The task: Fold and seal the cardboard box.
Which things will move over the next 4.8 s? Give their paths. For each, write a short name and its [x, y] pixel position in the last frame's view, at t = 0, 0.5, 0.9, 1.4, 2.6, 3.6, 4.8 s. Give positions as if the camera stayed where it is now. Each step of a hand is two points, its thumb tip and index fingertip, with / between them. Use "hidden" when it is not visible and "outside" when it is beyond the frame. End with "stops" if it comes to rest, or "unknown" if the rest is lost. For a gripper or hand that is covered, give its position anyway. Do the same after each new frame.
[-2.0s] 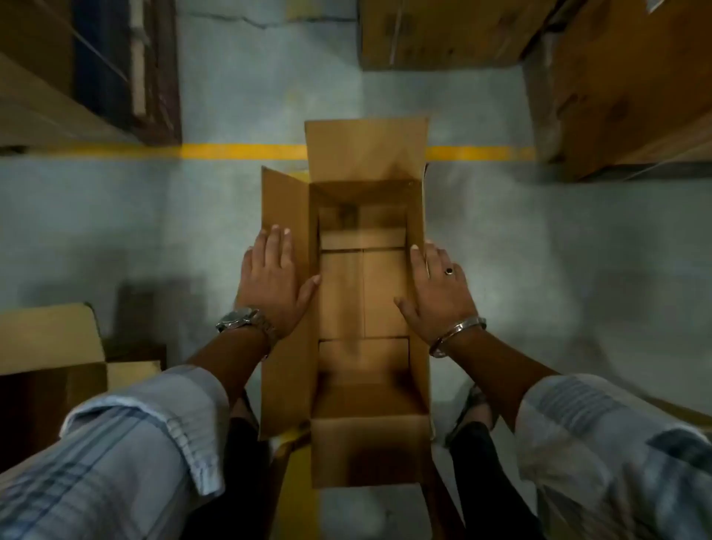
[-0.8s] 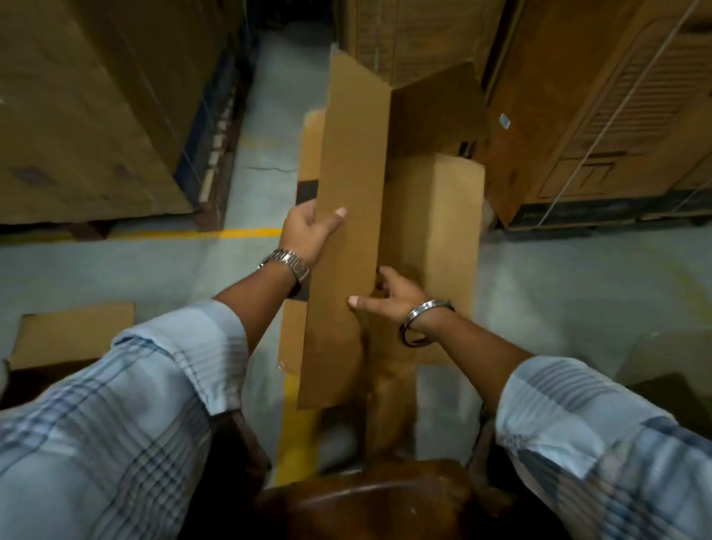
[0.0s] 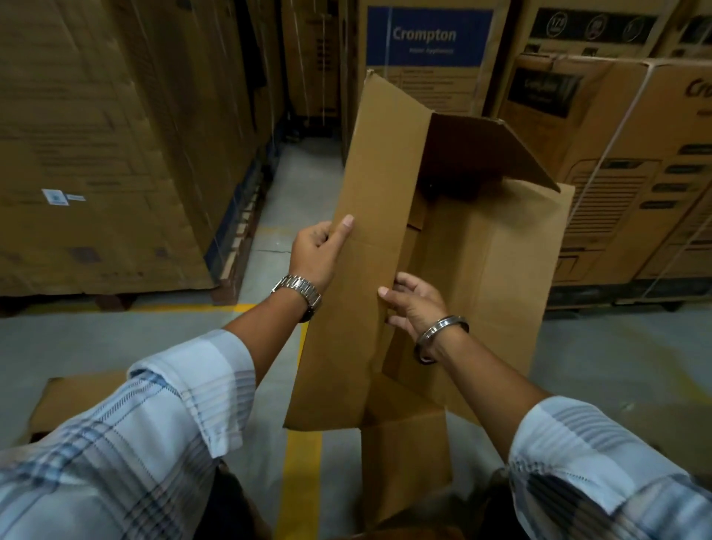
brown Crompton cardboard box: [417, 284] [371, 236] [383, 246] [357, 269] [373, 342] [374, 376] [374, 358]
strip of clear packing tape: hidden hidden hidden [304, 403] [374, 436] [375, 462] [377, 434]
strip of clear packing tape: hidden hidden hidden [374, 105] [372, 252] [375, 286] [369, 277]
left hand: [353, 215]/[342, 250] [328, 205]/[323, 206] [292, 247]/[269, 246] [297, 239]/[284, 263] [333, 348]/[320, 336] [337, 407]/[325, 402] [312, 451]/[316, 439]
right hand: [375, 293]/[377, 279] [372, 249]/[385, 241] [456, 226]/[441, 251] [466, 243]/[450, 266] [413, 330]/[419, 329] [421, 411]/[424, 405] [449, 458]/[436, 428]

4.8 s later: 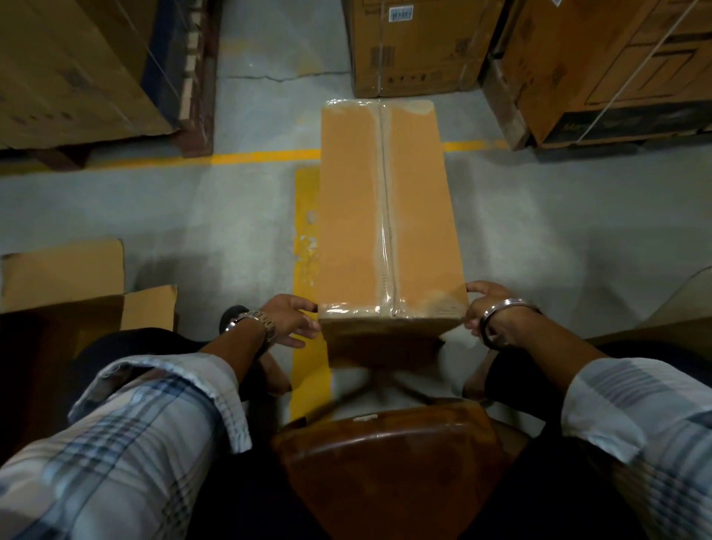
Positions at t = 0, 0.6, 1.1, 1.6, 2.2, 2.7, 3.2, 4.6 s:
strip of clear packing tape: [390, 311] [390, 311] [390, 311] [390, 311] [390, 311] [390, 311] [348, 304] [397, 310]
left hand: [312, 327]/[316, 313] [318, 313]/[316, 280] [318, 308]/[323, 263] [313, 308]/[322, 275] [304, 313]/[299, 274] [317, 295]/[311, 297] [323, 306]/[314, 293] [352, 315]/[381, 284]
right hand: [471, 329]/[457, 297] [437, 301]/[454, 292] [434, 299]/[450, 290] [434, 299]/[444, 270] [320, 316]/[320, 306] [330, 316]/[327, 316] [339, 312]/[335, 297] [388, 316]/[398, 318]

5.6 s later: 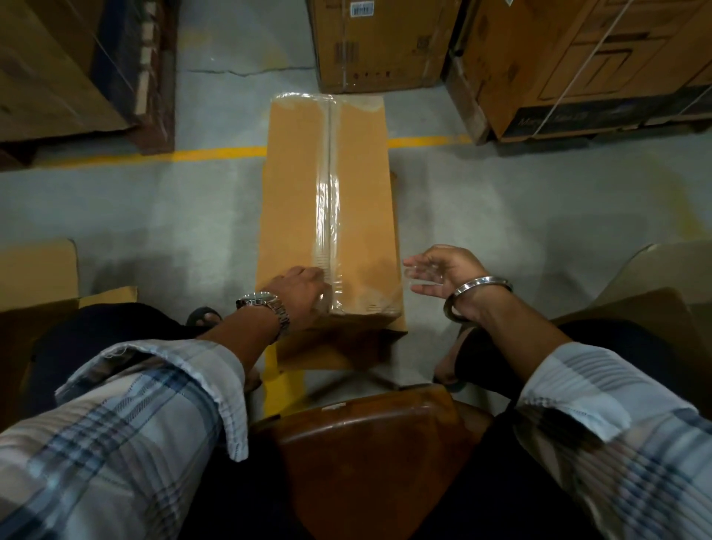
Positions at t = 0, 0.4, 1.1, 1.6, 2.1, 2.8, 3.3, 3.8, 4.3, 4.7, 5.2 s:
strip of clear packing tape: [398, 284] [414, 284] [431, 288] [424, 257] [416, 264] [422, 248] [425, 244] [459, 210] outside outside hidden
left hand: [321, 311]/[331, 286] [364, 309]/[377, 286] [375, 315]/[393, 284] [409, 263]/[410, 252] [403, 268]/[394, 265] [412, 240]/[407, 237] [419, 245]/[416, 242] [455, 217]/[441, 202] outside outside outside
right hand: [414, 261]/[417, 263] [416, 248]/[416, 269] [449, 276]/[451, 285] [430, 269]/[429, 266] [418, 270]/[414, 264] [430, 250]/[423, 238] [420, 253]/[427, 245] [443, 232]/[454, 195] outside outside outside

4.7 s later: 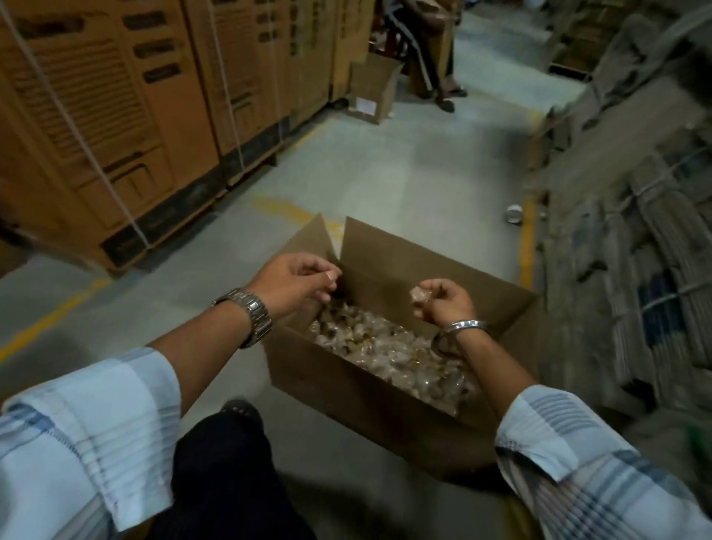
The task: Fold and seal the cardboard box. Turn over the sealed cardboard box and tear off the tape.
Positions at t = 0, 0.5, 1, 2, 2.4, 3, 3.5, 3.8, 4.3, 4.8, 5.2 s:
left hand: [334, 276]/[337, 275] [323, 291]/[326, 290] outside outside outside outside unknown
right hand: [417, 304]/[418, 290] [415, 307]/[411, 297] [11, 368]/[10, 360] outside outside outside outside outside outside outside outside

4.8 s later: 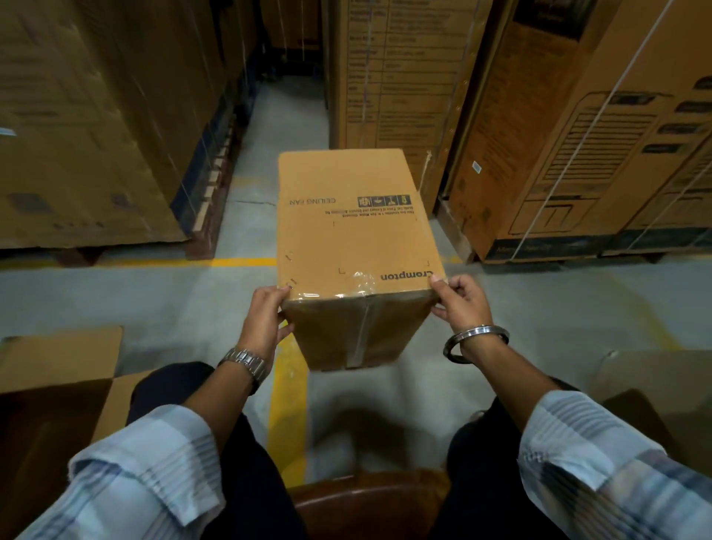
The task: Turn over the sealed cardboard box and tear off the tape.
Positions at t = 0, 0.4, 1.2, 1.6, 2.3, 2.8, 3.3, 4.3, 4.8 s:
brown Crompton cardboard box: [356, 265] [361, 284] stops
strip of clear packing tape: [360, 296] [343, 309] stops
left hand: [286, 289]/[286, 293] [299, 307]/[292, 306] [290, 303]/[291, 301] [289, 297]/[292, 292] [290, 297]/[288, 290] [290, 298]/[290, 290] [292, 302]/[293, 295] [293, 303]/[294, 301] [292, 307]/[297, 293]
right hand: [430, 277]/[442, 292] [436, 303]/[445, 309] [363, 310]/[368, 284] [341, 300]/[357, 288] [341, 300]/[353, 283] [321, 305]/[334, 270] [326, 302]/[338, 268] stops

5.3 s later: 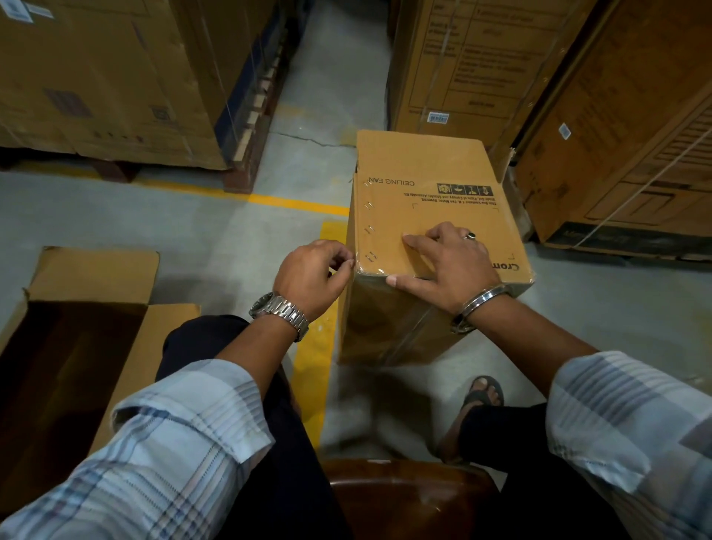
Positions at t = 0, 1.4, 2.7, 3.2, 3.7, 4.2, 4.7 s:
strip of clear packing tape: [378, 276] [430, 301] [497, 306] [500, 304] [498, 304] [514, 312] [598, 303]
left hand: [350, 260]/[351, 261] [355, 286]/[357, 285] [402, 275]/[418, 262] [430, 281]/[439, 263] [417, 279]/[445, 258] [406, 272]/[432, 252] [430, 283]/[446, 260]
right hand: [391, 275]/[407, 235] [422, 273]/[419, 243] [461, 293]/[461, 292] [456, 293]/[471, 292] [450, 299]/[453, 301] [478, 306]/[482, 305] [549, 273]/[558, 276]

